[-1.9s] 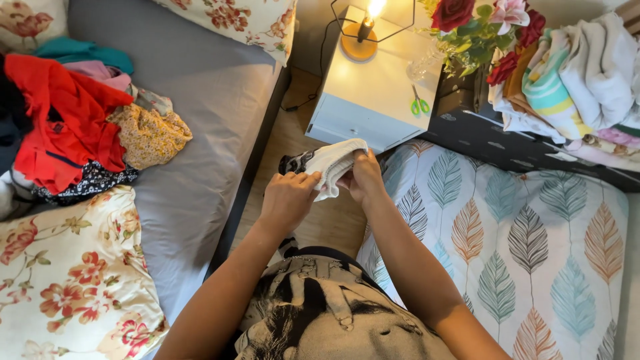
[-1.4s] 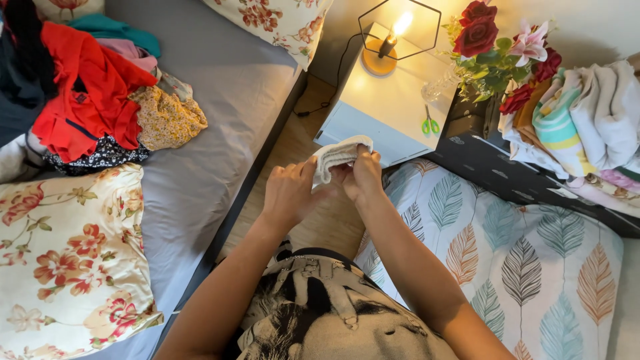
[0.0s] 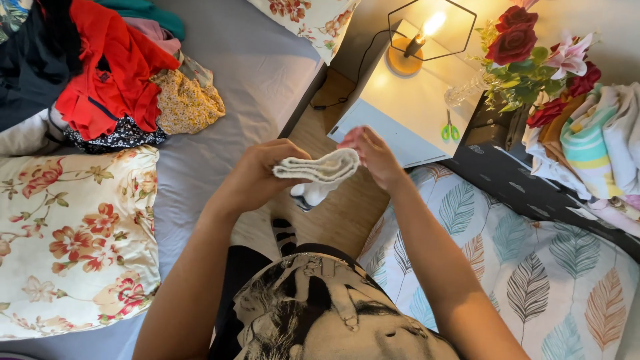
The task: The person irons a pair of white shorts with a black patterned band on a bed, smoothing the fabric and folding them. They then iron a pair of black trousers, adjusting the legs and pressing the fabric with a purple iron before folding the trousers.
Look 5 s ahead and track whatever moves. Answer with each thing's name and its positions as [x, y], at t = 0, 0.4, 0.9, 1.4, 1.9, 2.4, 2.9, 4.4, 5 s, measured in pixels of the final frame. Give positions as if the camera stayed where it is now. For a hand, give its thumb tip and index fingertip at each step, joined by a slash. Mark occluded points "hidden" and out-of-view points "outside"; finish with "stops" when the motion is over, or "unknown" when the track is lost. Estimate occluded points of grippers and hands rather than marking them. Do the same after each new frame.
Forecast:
white trousers with black elephant and paisley pattern: [318, 172] [276, 185] [263, 191] [178, 179] [79, 314] outside outside [10, 281] [12, 282]
left hand: [309, 183]/[311, 166] [258, 186]/[260, 164] [237, 191]/[237, 163] [87, 222]/[58, 200] outside outside outside outside outside
right hand: [356, 126]/[345, 134] [320, 167]/[316, 170] [303, 164]/[291, 166] [330, 146]/[327, 145] [275, 188]/[266, 175] [183, 278]/[174, 279] [23, 273]/[5, 267] [34, 232]/[51, 225] [21, 222]/[38, 220]

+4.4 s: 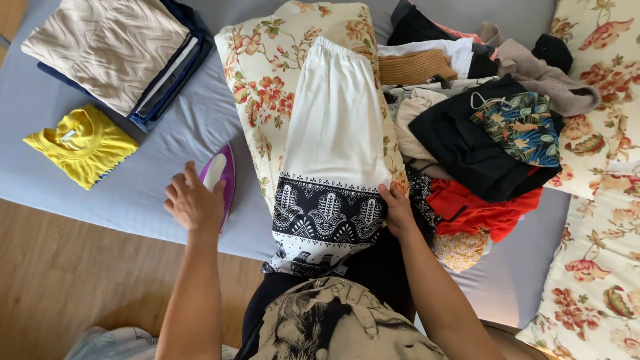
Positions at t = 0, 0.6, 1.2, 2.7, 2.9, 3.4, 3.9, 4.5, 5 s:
white trousers with black elephant and paisley pattern: [330, 165] [327, 165] [329, 165] [335, 152] [340, 170] [330, 162] [336, 161] [335, 170] [336, 186]
purple and white iron: [217, 182] [239, 154] [254, 143] [350, 172] [324, 157] [223, 187] [222, 199] stops
left hand: [220, 180]/[189, 164] [243, 164]/[225, 146] [261, 129]/[242, 126] [378, 178]/[374, 153] [335, 158]/[323, 139] [228, 173]/[210, 170] [290, 187]/[275, 182] [290, 189]/[288, 192] [260, 125]/[265, 121]
right hand: [381, 184]/[381, 187] [384, 171]/[384, 177] [390, 171]/[388, 176] [392, 177]/[387, 182] [393, 177]/[388, 182] [382, 184]/[382, 187] [372, 203]/[373, 199] [378, 202]/[377, 192] [460, 130]/[447, 121]

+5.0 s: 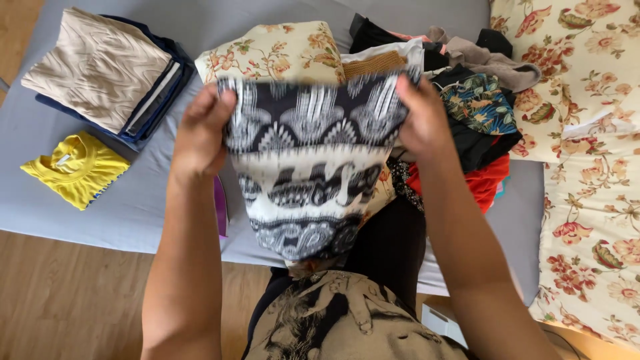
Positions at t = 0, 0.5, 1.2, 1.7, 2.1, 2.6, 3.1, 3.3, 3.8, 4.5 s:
white trousers with black elephant and paisley pattern: [310, 160] outside [305, 132] [306, 135] [308, 134] [312, 153] [311, 159] [309, 156] [309, 147] [310, 150]
purple and white iron: [220, 208] [220, 208] [220, 208] [220, 208] [220, 208] [220, 208] [220, 208] [220, 208] [216, 193] [295, 206]
left hand: [235, 95]/[238, 94] outside [267, 207]/[261, 211] [267, 186]/[262, 190] [266, 197]/[262, 201] [276, 229]/[274, 231] [273, 246]/[262, 251] [265, 245]/[256, 244] [218, 200]/[203, 181] [303, 212]/[300, 189]

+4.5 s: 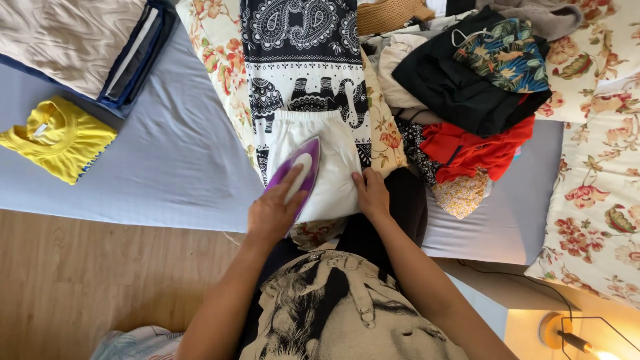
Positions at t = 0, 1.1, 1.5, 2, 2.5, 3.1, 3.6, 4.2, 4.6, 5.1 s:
white trousers with black elephant and paisley pattern: [308, 110] [304, 106] [302, 106] [302, 99] [299, 77] [298, 87] [303, 87] [310, 83] [318, 162] [302, 125]
purple and white iron: [295, 180] [206, 181] [188, 176] stops
left hand: [305, 188]/[299, 162] [219, 175]/[199, 156] [241, 146]/[223, 131] [287, 145]/[283, 142] [264, 24]/[257, 39] [260, 149]/[256, 145] [277, 178]/[268, 146] [265, 164]/[269, 151] [270, 253]/[271, 251] [256, 126]/[252, 127]
right hand: [355, 171]/[361, 181] [352, 168]/[361, 171] [332, 132]/[341, 125] [324, 136]/[332, 130] [323, 23]/[335, 23] [352, 137]/[363, 114] [358, 164]/[360, 135] [372, 151]/[366, 141] [398, 233]/[398, 228] [346, 108]/[351, 110]

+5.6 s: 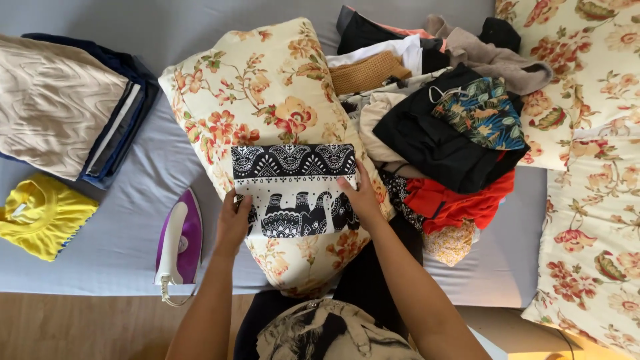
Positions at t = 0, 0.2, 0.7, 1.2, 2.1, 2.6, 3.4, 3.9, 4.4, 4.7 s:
white trousers with black elephant and paisley pattern: [296, 190] [294, 190] [301, 188] [297, 190] [310, 179] [303, 189] [314, 189] [306, 184] [305, 188] [298, 186]
purple and white iron: [180, 240] [180, 240] [180, 240] [180, 240] [309, 213] [278, 205] [319, 192] [301, 221] [205, 249] [190, 297]
left hand: [249, 194]/[240, 187] [247, 199]/[234, 189] [255, 211]/[235, 188] [246, 210]/[232, 186] [314, 209]/[310, 189] [281, 190]/[265, 176] [320, 191]/[313, 171] [295, 205]/[283, 187] [215, 229]/[195, 223] [249, 217]/[217, 191]
right hand: [339, 176]/[356, 159] [336, 180]/[353, 156] [348, 192]/[375, 171] [318, 214]/[323, 188] [348, 206]/[354, 202] [348, 201]/[352, 199] [358, 185]/[356, 187] [356, 184]/[356, 186] [348, 185]/[349, 185] [337, 185]/[340, 179]

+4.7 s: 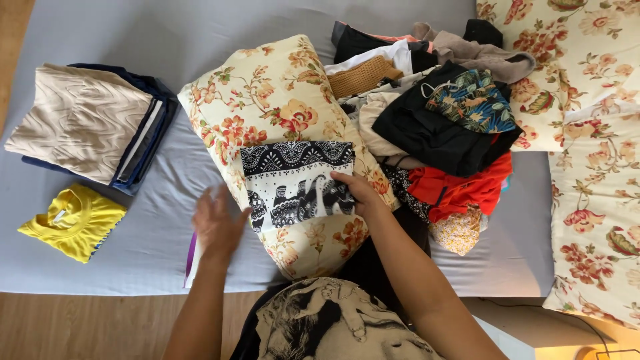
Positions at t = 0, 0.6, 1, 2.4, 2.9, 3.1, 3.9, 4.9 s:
white trousers with black elephant and paisley pattern: [299, 184] [339, 138] [301, 163] [308, 173] [308, 172] [304, 169] [162, 180] [53, 116]
purple and white iron: [192, 258] [192, 258] [209, 234] [267, 163] [263, 180] [238, 205] [255, 268] [255, 268]
left hand: [253, 210]/[224, 188] [317, 196]/[314, 185] [216, 233]/[196, 223] [279, 163]/[259, 140] [264, 167]/[249, 152] [232, 191]/[213, 179] [103, 243]/[141, 212] [33, 151]/[1, 155]
right hand: [334, 177]/[338, 174] [279, 146]/[295, 122] [301, 207]/[294, 186] [349, 174]/[353, 177] [350, 175]/[352, 170] [341, 168]/[347, 164] [170, 158]/[154, 131] [127, 83]/[96, 68]

